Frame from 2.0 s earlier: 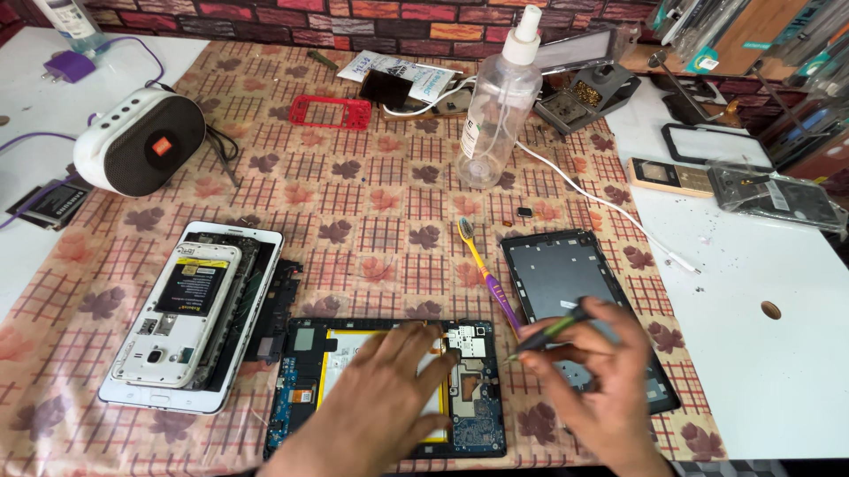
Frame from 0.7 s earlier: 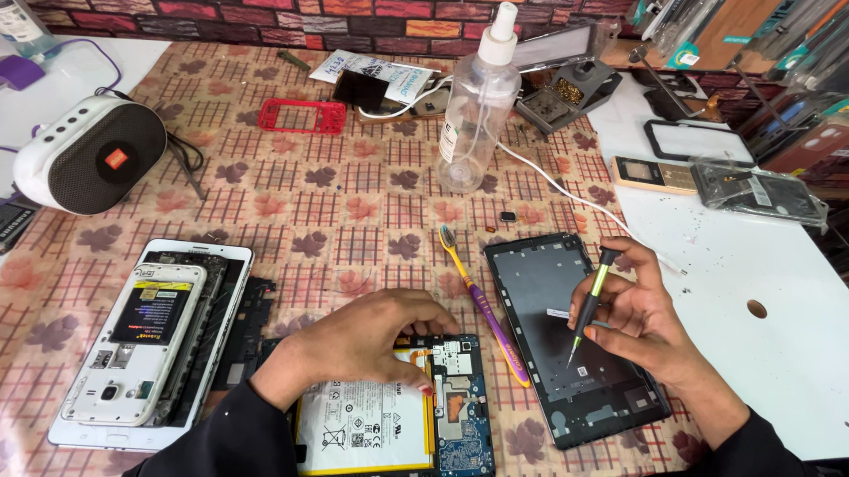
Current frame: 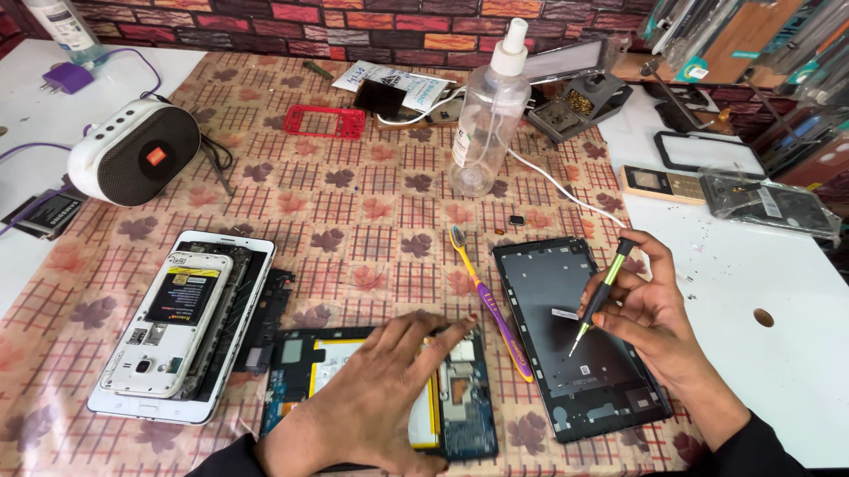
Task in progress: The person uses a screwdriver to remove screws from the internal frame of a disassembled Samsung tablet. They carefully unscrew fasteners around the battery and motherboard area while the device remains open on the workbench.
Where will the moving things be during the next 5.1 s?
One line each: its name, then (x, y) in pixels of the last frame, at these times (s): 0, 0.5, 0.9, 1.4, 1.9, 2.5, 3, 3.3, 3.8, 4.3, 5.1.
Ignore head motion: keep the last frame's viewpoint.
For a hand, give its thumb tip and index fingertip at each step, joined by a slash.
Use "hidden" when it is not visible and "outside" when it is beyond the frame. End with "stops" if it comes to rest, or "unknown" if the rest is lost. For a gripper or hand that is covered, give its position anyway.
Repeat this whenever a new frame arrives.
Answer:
black and green precision screwdriver: (600, 294) (599, 290) (607, 288) (613, 289) stops
opened Samsung tablet with yellow-edged battery: (378, 395) (366, 335) (391, 335) (402, 335) stops
black plastic speaker cover plate: (264, 321) (264, 321) (264, 321) (264, 321) (279, 309) (311, 362) (433, 387) (437, 412) (436, 414) (449, 408) (435, 410)
left hand: (439, 462)/(457, 322) (440, 304)/(382, 224) (430, 382)/(393, 286) (433, 414)/(393, 323) (313, 341)/(302, 304) (315, 376)/(303, 323) (408, 410)/(436, 349) (420, 415)/(453, 369) (423, 421)/(436, 394) (442, 416)/(455, 385) (450, 437)/(430, 365)
right hand: (595, 317)/(621, 232) (593, 313)/(622, 229) (602, 312)/(634, 228) (612, 313)/(638, 227) (618, 312)/(640, 225) (615, 314)/(638, 224) (620, 314)/(642, 224) (621, 315)/(642, 223) (619, 316)/(640, 225) stops

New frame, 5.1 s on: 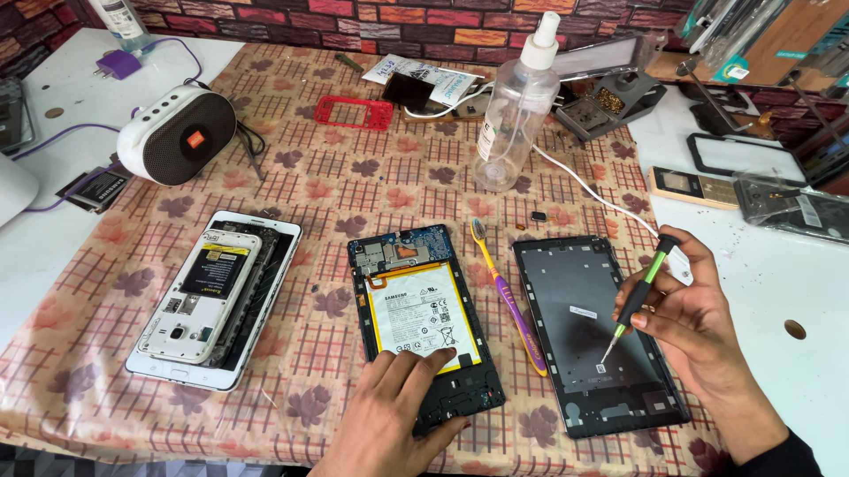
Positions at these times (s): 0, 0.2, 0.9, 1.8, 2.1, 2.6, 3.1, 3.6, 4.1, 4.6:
black plastic speaker cover plate: (447, 399) (443, 398) (448, 399) (462, 393) (468, 394) (465, 395) (481, 395) (455, 363) (444, 348) (474, 387)
left hand: (460, 428)/(444, 356) (455, 435)/(444, 364) (457, 423)/(451, 385) (456, 432)/(447, 401) (454, 429)/(453, 397) (455, 408)/(467, 364) (452, 415)/(479, 367) (441, 363)/(459, 328) (436, 361)/(428, 323) (435, 416)/(407, 402)

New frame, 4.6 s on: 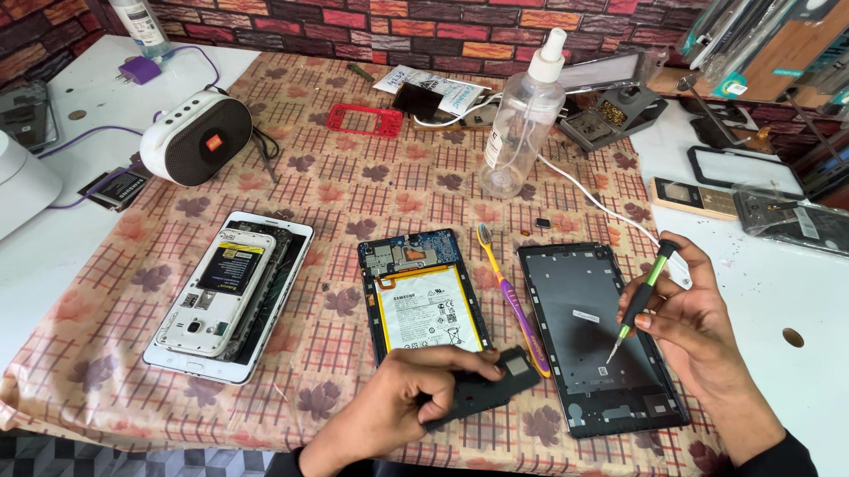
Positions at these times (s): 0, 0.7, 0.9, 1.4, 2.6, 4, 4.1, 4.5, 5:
black plastic speaker cover plate: (478, 390) (492, 419) (493, 414) (469, 401) (482, 390) (493, 389) stops
left hand: (438, 417)/(411, 402) (445, 425)/(417, 424) (444, 421)/(414, 424) (458, 413)/(459, 393) (470, 417)/(462, 380) (469, 436)/(477, 391) (464, 431)/(480, 390) (463, 434)/(481, 398) (461, 432)/(480, 400)

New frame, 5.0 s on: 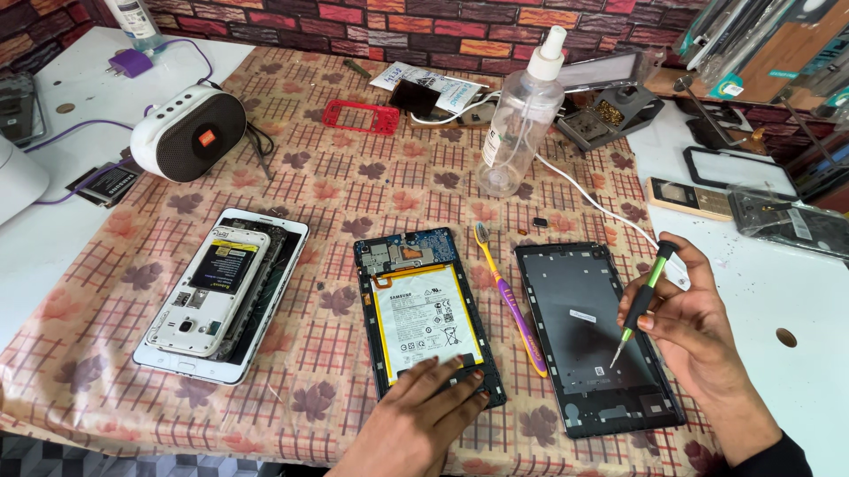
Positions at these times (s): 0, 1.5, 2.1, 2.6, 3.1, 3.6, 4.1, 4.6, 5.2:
black and green precision screwdriver: (641, 301) (639, 301) (605, 307) (593, 324) (595, 326) (587, 311) (553, 305) stops
black plastic speaker cover plate: (491, 390) (479, 395) (494, 385) (468, 395) stops
left hand: (457, 432)/(476, 399) (441, 406)/(488, 381) (491, 390)/(506, 369) (469, 395)/(488, 380) (477, 397)/(488, 366) (475, 398)/(491, 356) (477, 399)/(494, 354) (473, 402)/(504, 349) (475, 405)/(509, 359)
right hand: (645, 324)/(662, 237) (644, 323)/(662, 237) (605, 328)/(638, 248) (592, 348)/(620, 271) (591, 348)/(621, 272) (584, 330)/(615, 257) (550, 322)/(585, 255) (548, 323)/(583, 255) (549, 331)/(588, 260)

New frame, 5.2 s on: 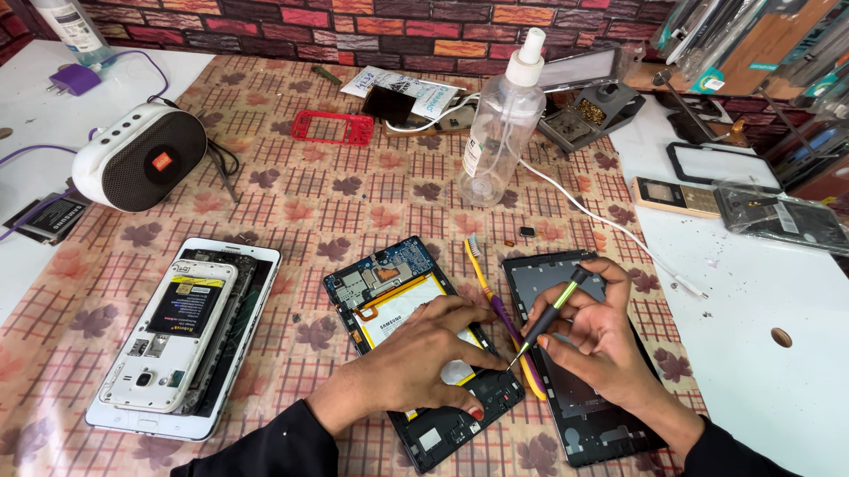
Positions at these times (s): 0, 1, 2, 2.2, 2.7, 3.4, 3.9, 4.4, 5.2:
black and green precision screwdriver: (547, 315) (549, 316) (548, 314) (547, 314) (550, 315) (552, 329) (551, 323) (551, 322) (544, 340)
right hand: (542, 340)/(577, 265) (547, 339)/(583, 267) (540, 333)/(582, 262) (539, 332)/(581, 261) (542, 334)/(586, 263) (540, 352)/(597, 288) (541, 344)/(595, 276) (540, 342)/(593, 274) (540, 366)/(580, 315)

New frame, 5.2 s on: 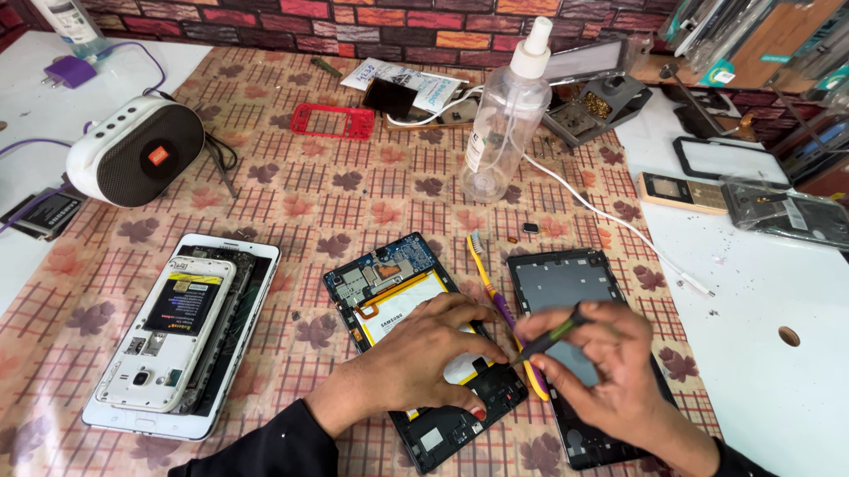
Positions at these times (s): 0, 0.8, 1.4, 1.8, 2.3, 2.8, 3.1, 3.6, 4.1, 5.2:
black and green precision screwdriver: (547, 338) (527, 338) (519, 341) (526, 334) (533, 334) (538, 342) (534, 336) (534, 335) (543, 335) (591, 347)
left hand: (471, 418)/(501, 361) (435, 459)/(485, 369) (427, 456)/(491, 359) (421, 471)/(494, 352) (418, 463)/(495, 354) (415, 460)/(497, 374) (416, 456)/(495, 375) (451, 417)/(487, 371) (437, 448)/(503, 377) (427, 452)/(490, 383)
right hand: (542, 363)/(584, 312) (537, 353)/(552, 313) (525, 356)/(544, 309) (540, 354)/(559, 319) (552, 348)/(570, 311) (533, 354)/(570, 316) (539, 357)/(563, 315) (545, 359)/(571, 311) (542, 358)/(578, 301) (592, 372)/(607, 282)

